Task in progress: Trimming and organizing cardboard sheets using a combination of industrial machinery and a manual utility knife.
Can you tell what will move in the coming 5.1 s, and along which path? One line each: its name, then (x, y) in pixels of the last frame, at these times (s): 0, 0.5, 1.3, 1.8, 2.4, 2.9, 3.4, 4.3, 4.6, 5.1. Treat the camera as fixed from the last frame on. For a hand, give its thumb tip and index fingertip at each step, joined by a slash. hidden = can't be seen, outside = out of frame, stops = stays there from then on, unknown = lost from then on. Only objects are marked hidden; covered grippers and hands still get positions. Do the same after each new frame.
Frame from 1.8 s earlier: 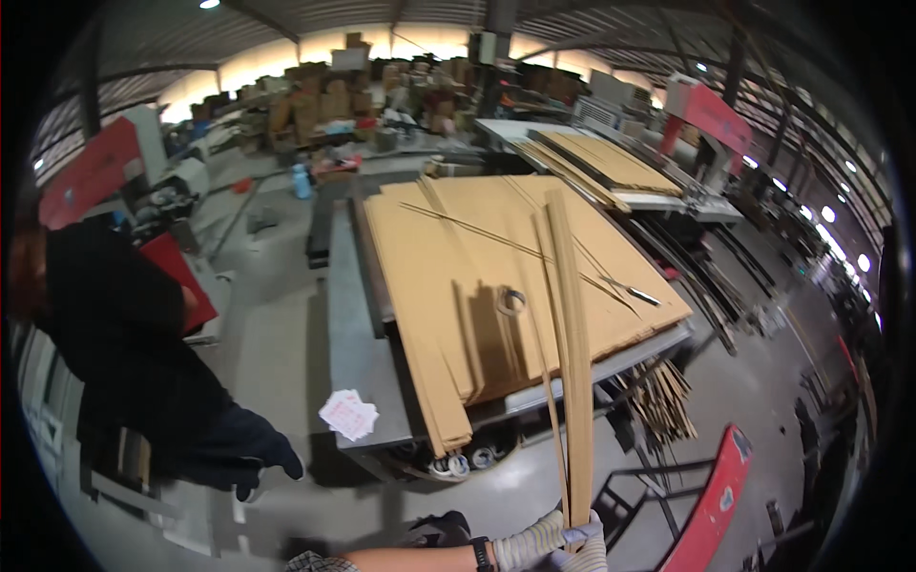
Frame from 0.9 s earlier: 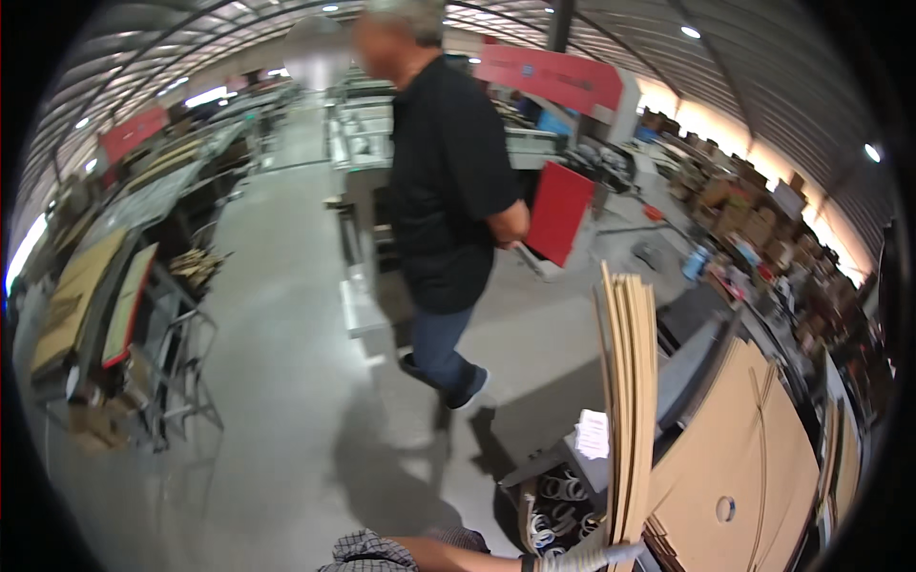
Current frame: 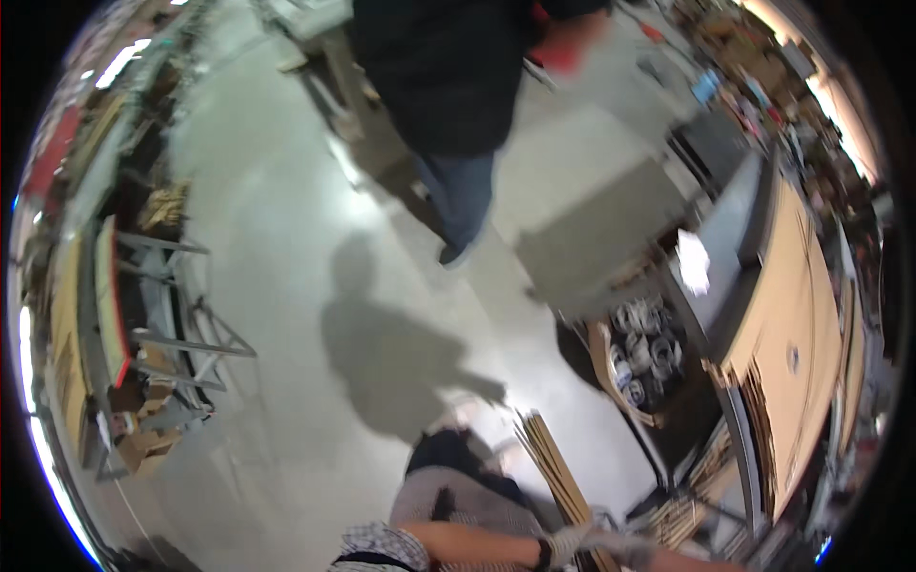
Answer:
bundle of long cardboard strips: (565, 493) (506, 461) (533, 436) (517, 365) (723, 322) (803, 389) (805, 524) (823, 474) stops
bundle of long cardboard strips: (795, 499) (795, 499) (795, 499) (795, 499) (795, 499) (795, 499) (795, 499) (760, 519) (776, 529) outside
left hand: (600, 528)/(605, 532) (566, 523)/(570, 527) (581, 488)/(580, 493) (570, 426)/(583, 431) (750, 482)/(751, 442) (792, 515)/(800, 484) (780, 541)/(785, 523) (739, 566)/(724, 555) outside/(738, 565) outside
right hand: (578, 545)/(571, 537) (567, 509)/(555, 514) (609, 537)/(604, 514) (638, 566)/(644, 523) (644, 569)/(686, 536) (742, 527)/(766, 518) (773, 555)/(780, 561) outside/(718, 568) outside outside

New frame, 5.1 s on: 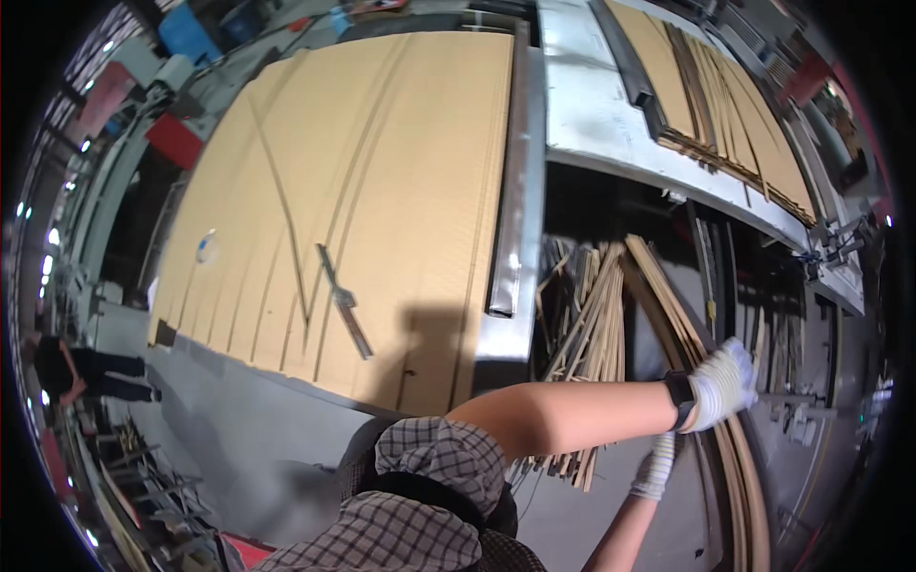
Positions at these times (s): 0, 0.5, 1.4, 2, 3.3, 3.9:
long utility knife: (345, 300) (345, 300) (396, 290) (199, 269) (203, 232) (203, 232)
roll of tape: (206, 247) (206, 247) (206, 247) (202, 256) (186, 280) (186, 280)
thin cardboard offcut: (286, 214) (286, 214) (390, 193) hidden hidden hidden
left hand: (715, 420)/(742, 400) (338, 394)/(334, 367) (390, 426)/(393, 390) (173, 418)/(176, 410) (179, 182)/(183, 186) (325, 51)/(337, 43)
right hand: (653, 435)/(662, 420) (379, 390)/(384, 379) (418, 293)/(430, 277) (211, 273)/(210, 271) (210, 170)/(222, 167) (284, 168)/(285, 168)

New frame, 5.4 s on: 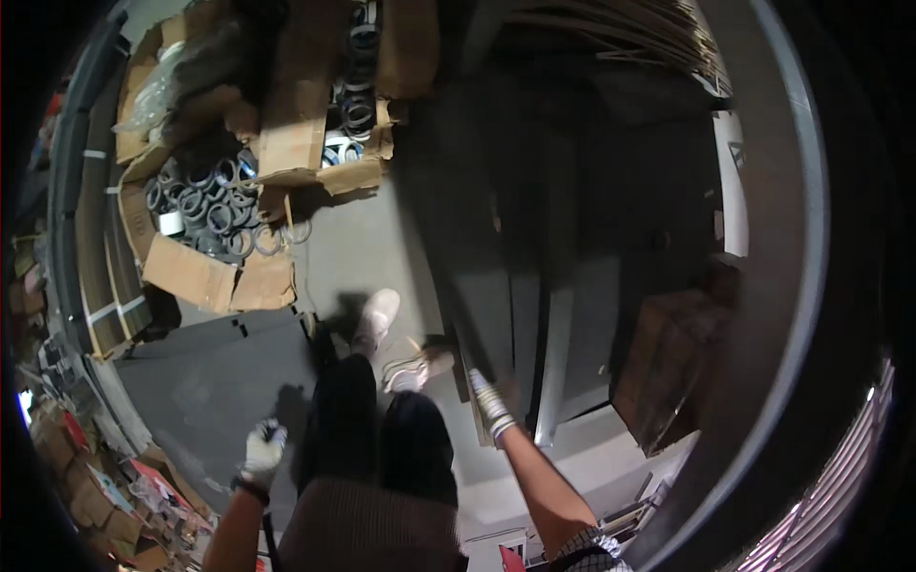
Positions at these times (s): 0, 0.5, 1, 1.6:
long metal bar: (555, 307) (561, 245) (183, 327) (712, 557)
left hand: (266, 436)/(261, 427) (359, 399)/(344, 376) (261, 419)/(296, 395) unknown
right hand: (458, 371)/(466, 361) (539, 306)/(569, 297) (393, 522)/(394, 471) outside

